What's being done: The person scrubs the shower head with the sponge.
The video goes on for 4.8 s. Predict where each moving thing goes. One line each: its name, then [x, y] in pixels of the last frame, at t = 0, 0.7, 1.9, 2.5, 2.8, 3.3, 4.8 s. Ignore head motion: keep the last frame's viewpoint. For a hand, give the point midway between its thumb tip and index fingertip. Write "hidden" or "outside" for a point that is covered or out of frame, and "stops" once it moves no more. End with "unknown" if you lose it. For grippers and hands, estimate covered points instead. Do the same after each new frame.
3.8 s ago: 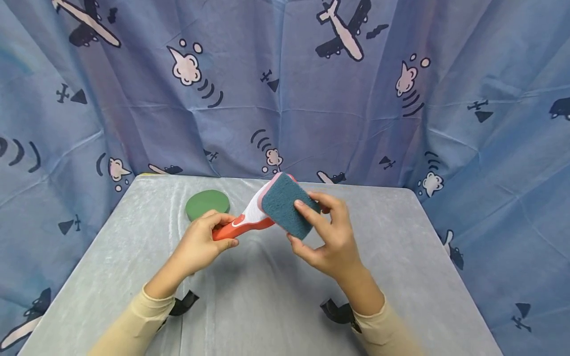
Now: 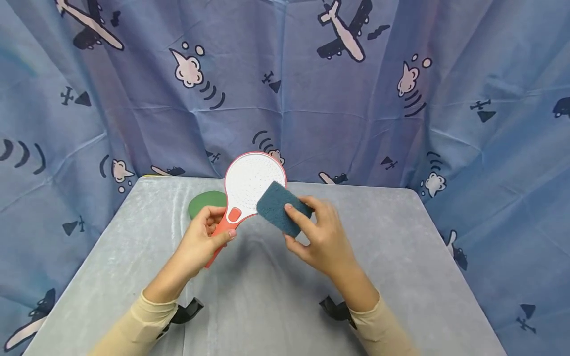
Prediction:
red and white shower head: [240, 203] [244, 210] [252, 219] [252, 233] [261, 228] [260, 227] [242, 202]
teal and pink sponge: [284, 210] [286, 205] [291, 202] [273, 216] [300, 196] [296, 197] [281, 208]
left hand: [242, 222] [244, 225] [252, 232] [257, 237] [258, 239] [257, 238] [252, 221]
right hand: [297, 220] [296, 220] [305, 213] [293, 222] [305, 211] [307, 209] [295, 219]

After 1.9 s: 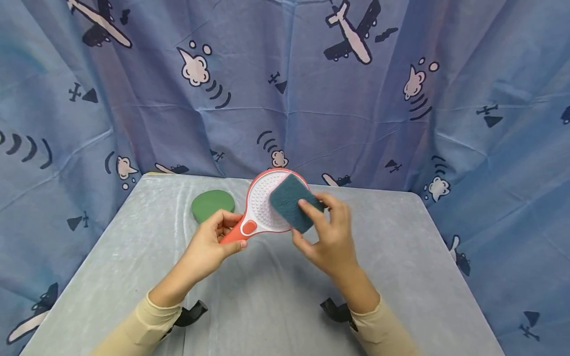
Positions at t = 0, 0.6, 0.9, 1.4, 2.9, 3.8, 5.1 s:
red and white shower head: [256, 219] [255, 233] [265, 228] [263, 227] [246, 202] [249, 203] [250, 219]
teal and pink sponge: [296, 203] [277, 216] [304, 197] [300, 198] [285, 208] [271, 221] [266, 241]
left hand: [255, 232] [260, 237] [261, 240] [260, 238] [256, 221] [258, 223] [247, 220]
right hand: [309, 214] [297, 223] [309, 213] [311, 211] [300, 220] [288, 231] [285, 246]

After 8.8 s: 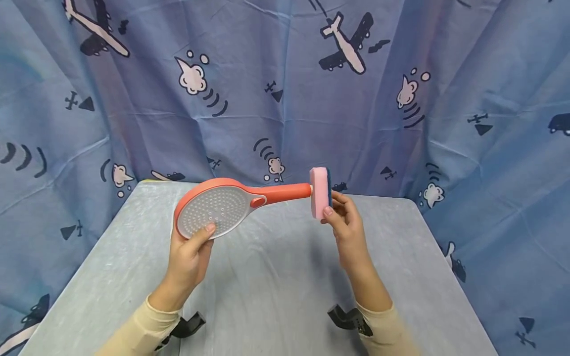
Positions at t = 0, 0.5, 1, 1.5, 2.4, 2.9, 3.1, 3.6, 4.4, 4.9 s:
red and white shower head: [245, 199] [250, 199] [248, 211] [250, 213] [247, 209] [243, 207] [242, 204] [244, 199] [255, 206] [260, 205]
teal and pink sponge: [321, 193] [327, 191] [308, 199] [311, 198] [322, 195] [326, 193] [327, 193] [329, 193] [338, 190] [339, 187]
left hand: [217, 211] [228, 213] [229, 220] [231, 222] [223, 222] [218, 222] [217, 220] [205, 210] [227, 215] [233, 220]
right hand: [335, 201] [342, 199] [316, 210] [317, 210] [331, 204] [342, 202] [343, 203] [346, 204] [353, 201] [346, 200]

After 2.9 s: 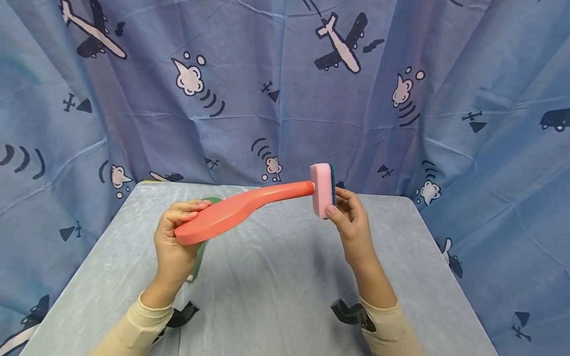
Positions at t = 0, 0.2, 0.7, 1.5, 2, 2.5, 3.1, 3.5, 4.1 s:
red and white shower head: [240, 206] [239, 203] [241, 198] [252, 204] [257, 203] [260, 203] [263, 207] stops
teal and pink sponge: [322, 191] [323, 191] [326, 191] [334, 188] [335, 185] [310, 193] [302, 199] [301, 201] [311, 200]
left hand: [216, 221] [214, 218] [202, 208] [225, 214] [230, 218] [235, 216] [237, 213] [233, 215] [232, 229]
right hand: [338, 199] [340, 201] [342, 201] [349, 198] [342, 198] [320, 208] [312, 212] [313, 212] [321, 209]

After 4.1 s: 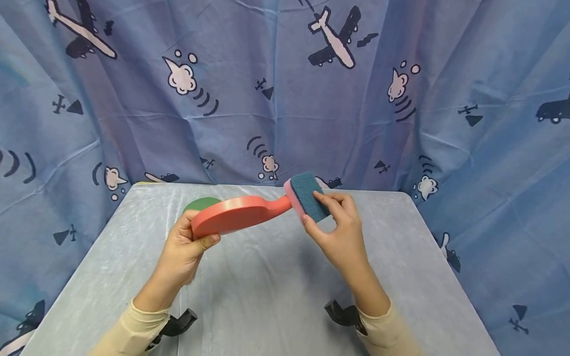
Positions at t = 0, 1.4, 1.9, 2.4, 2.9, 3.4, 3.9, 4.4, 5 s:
red and white shower head: [256, 211] [228, 199] [225, 196] [217, 193] [212, 199] [206, 202] [205, 201] [227, 211] [242, 215]
teal and pink sponge: [307, 198] [312, 191] [304, 194] [297, 200] [293, 203] [287, 210] [282, 211] [289, 204] [307, 212]
left hand: [227, 229] [190, 203] [197, 199] [197, 199] [210, 206] [207, 205] [203, 200] [227, 205] [243, 205]
right hand: [317, 207] [329, 198] [321, 202] [316, 206] [311, 210] [305, 216] [297, 217] [302, 212] [314, 219]

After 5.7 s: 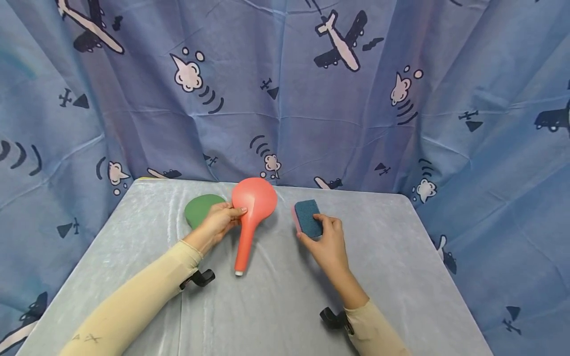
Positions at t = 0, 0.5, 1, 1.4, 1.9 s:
red and white shower head: [249, 219] [252, 224] [251, 227] stops
teal and pink sponge: [307, 219] [305, 225] [301, 229] stops
left hand: [256, 207] [259, 212] [258, 214] [257, 216] [255, 223]
right hand: [316, 224] [315, 229] [312, 232] stops

